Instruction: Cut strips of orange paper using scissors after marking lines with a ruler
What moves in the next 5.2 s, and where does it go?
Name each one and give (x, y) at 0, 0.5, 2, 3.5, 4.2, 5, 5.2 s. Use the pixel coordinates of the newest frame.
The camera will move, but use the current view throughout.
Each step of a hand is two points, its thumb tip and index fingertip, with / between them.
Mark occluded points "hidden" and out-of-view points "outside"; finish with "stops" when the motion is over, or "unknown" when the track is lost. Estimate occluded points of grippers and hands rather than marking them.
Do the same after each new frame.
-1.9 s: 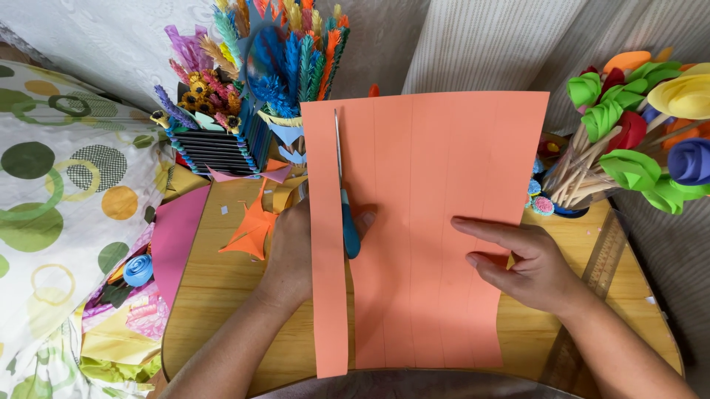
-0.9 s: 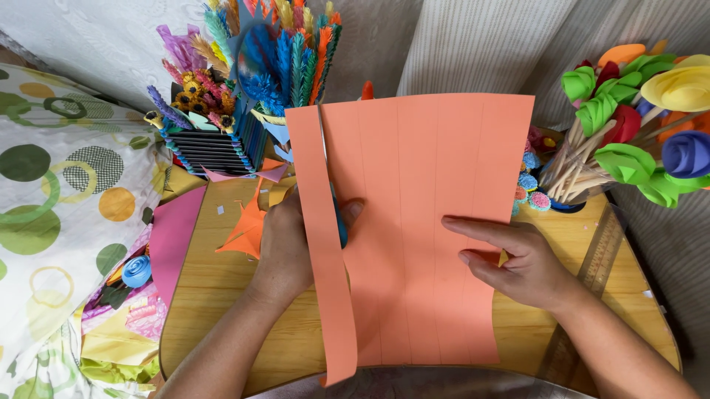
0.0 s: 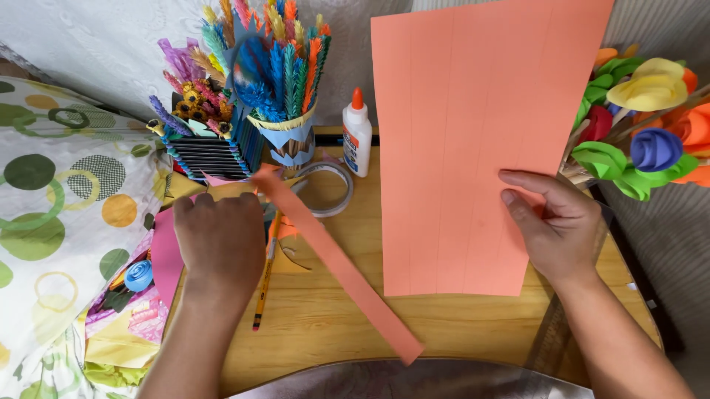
blue-handled scissors: (312, 215) (303, 220) (382, 237) (380, 239) stops
lined orange paper sheet: (472, 150) (509, 127) (568, 121) (562, 126) (563, 128) (540, 133) (540, 133)
left hand: (232, 229)/(244, 227) (323, 253)/(324, 196) (380, 277)/(383, 231) (378, 273)/(377, 240) (380, 270)/(372, 252) (382, 273)/(386, 236) (383, 271)/(387, 233)
right hand: (509, 191)/(507, 176) (525, 180)/(537, 152) (593, 173)/(647, 148) (585, 175)/(639, 150) (589, 176)/(643, 149) (566, 182)/(615, 156) (569, 182)/(618, 156)

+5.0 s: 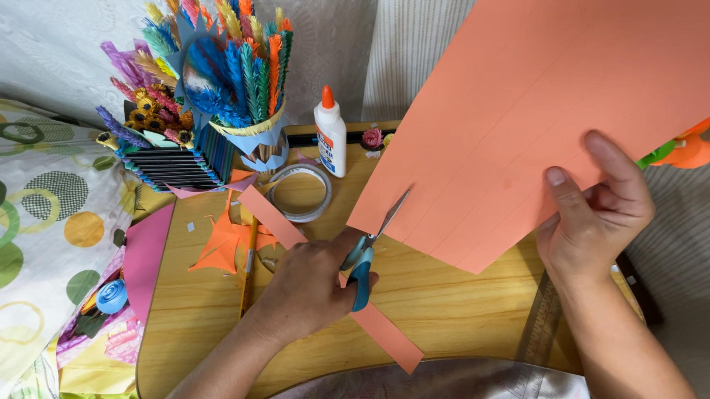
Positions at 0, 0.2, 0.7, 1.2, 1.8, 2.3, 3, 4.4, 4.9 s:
lined orange paper sheet: (521, 122) (522, 122) (523, 123) (513, 124) (509, 130) (508, 130) (496, 133) (487, 134) (490, 135)
left hand: (369, 278)/(371, 239) (370, 276)/(371, 236) (369, 279)/(362, 256) (371, 277)/(357, 277) (375, 276)/(362, 261) (375, 274)/(356, 266) (374, 273)/(361, 269) (373, 269)/(347, 276) (369, 267)/(348, 280)
right hand: (551, 171)/(598, 142) (554, 171)/(602, 142) (552, 174)/(600, 144) (541, 181)/(582, 150) (531, 183)/(570, 153) (526, 187)/(564, 158) (514, 195)/(547, 165) (492, 218)/(512, 178) (493, 214)/(512, 177)

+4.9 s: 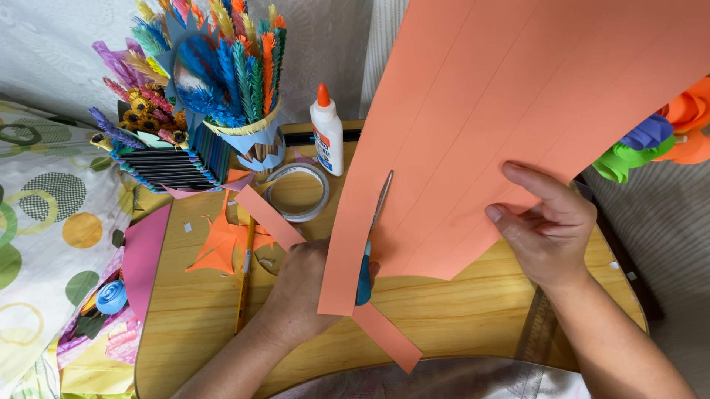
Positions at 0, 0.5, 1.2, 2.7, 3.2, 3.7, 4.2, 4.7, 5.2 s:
lined orange paper sheet: (488, 131) (473, 135) (475, 135) (448, 164) (453, 164) (453, 177) (440, 198) (443, 194) (436, 216)
right hand: (492, 211)/(511, 173) (480, 221)/(493, 184) (484, 220)/(495, 182) (464, 238)/(472, 199) (465, 235)/(477, 193) (475, 228)/(486, 185) (469, 233)/(476, 185) (470, 232)/(480, 185) (472, 233)/(481, 195)

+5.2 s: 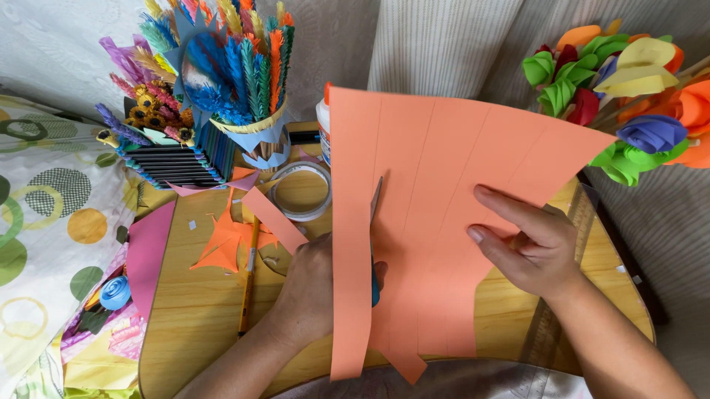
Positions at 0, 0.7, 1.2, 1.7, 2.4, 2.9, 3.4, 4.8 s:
blue-handled scissors: (373, 250) (372, 247) (371, 243) (364, 238) (363, 236) (360, 234) (355, 230) (388, 159)
lined orange paper sheet: (440, 216) (439, 217) (438, 211) (419, 222) (417, 228) (413, 228) (407, 234) (438, 197)
left hand: (375, 262)/(346, 273) (370, 260)/(345, 274) (367, 257)/(343, 272) (361, 253)/(337, 268) (363, 250)/(334, 269) (360, 250)/(335, 270) (356, 248)/(334, 268) (390, 183)/(372, 179)
right hand: (476, 234)/(487, 196) (472, 232)/(482, 203) (473, 229)/(481, 199) (454, 229)/(457, 200) (452, 233)/(451, 202) (444, 235)/(438, 207) (440, 239)/(434, 215) (462, 198)/(463, 166)

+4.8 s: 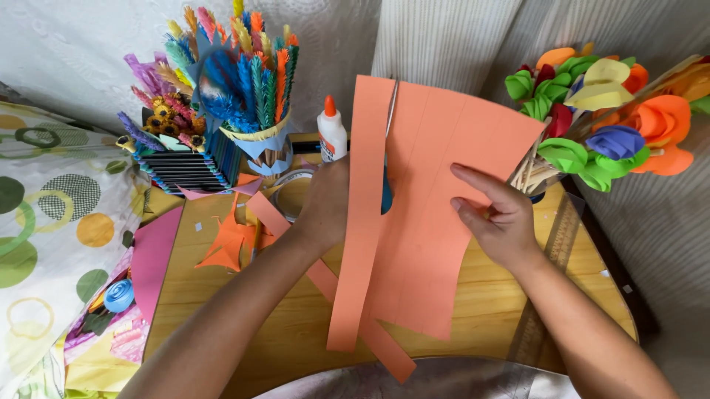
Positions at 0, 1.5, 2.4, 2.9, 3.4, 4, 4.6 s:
blue-handled scissors: (386, 166) (363, 118) (352, 255) (354, 258) (350, 253) (362, 250) (363, 250)
lined orange paper sheet: (433, 202) (489, 131) (547, 124) (540, 136) (545, 132) (523, 143) (520, 144)
left hand: (387, 189)/(371, 185) (340, 147)/(335, 140) (328, 291)/(340, 275) (336, 290)/(349, 271) (333, 288)/(350, 256) (351, 277)/(363, 259) (346, 287)/(361, 260)
right hand: (455, 203)/(455, 173) (492, 180)/(488, 150) (532, 166)/(564, 130) (539, 165)/(578, 134) (544, 164)/(584, 134) (525, 174)/(559, 145) (525, 176)/(559, 146)

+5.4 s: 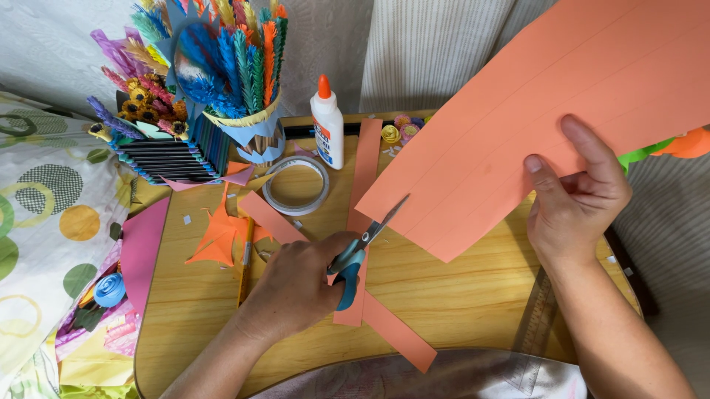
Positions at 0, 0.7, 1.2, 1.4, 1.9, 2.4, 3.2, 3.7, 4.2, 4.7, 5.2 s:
blue-handled scissors: (361, 242) (362, 248) (362, 249) (361, 247) (363, 258) (362, 254) (371, 262) (371, 261) (371, 261) (372, 260) (372, 255)
lined orange paper sheet: (532, 124) (523, 127) (524, 128) (523, 128) (516, 128) (516, 129) (504, 126) (504, 124) (499, 126) stops
left hand: (338, 279)/(362, 254) (349, 279)/(351, 265) (351, 275)/(361, 260) (349, 276)/(365, 254) (352, 284)/(331, 284) (341, 286)/(370, 267) (352, 288)/(345, 281) (346, 286)/(348, 275) (354, 287)/(347, 282) (353, 288)/(361, 292) (360, 272)/(349, 274)
right hand: (534, 158)/(573, 127) (516, 167)/(551, 136) (521, 167)/(556, 134) (522, 166)/(557, 135) (507, 178)/(537, 146) (509, 177)/(540, 145) (489, 194)/(508, 158) (492, 191)/(512, 155) (477, 201)/(493, 166) stops

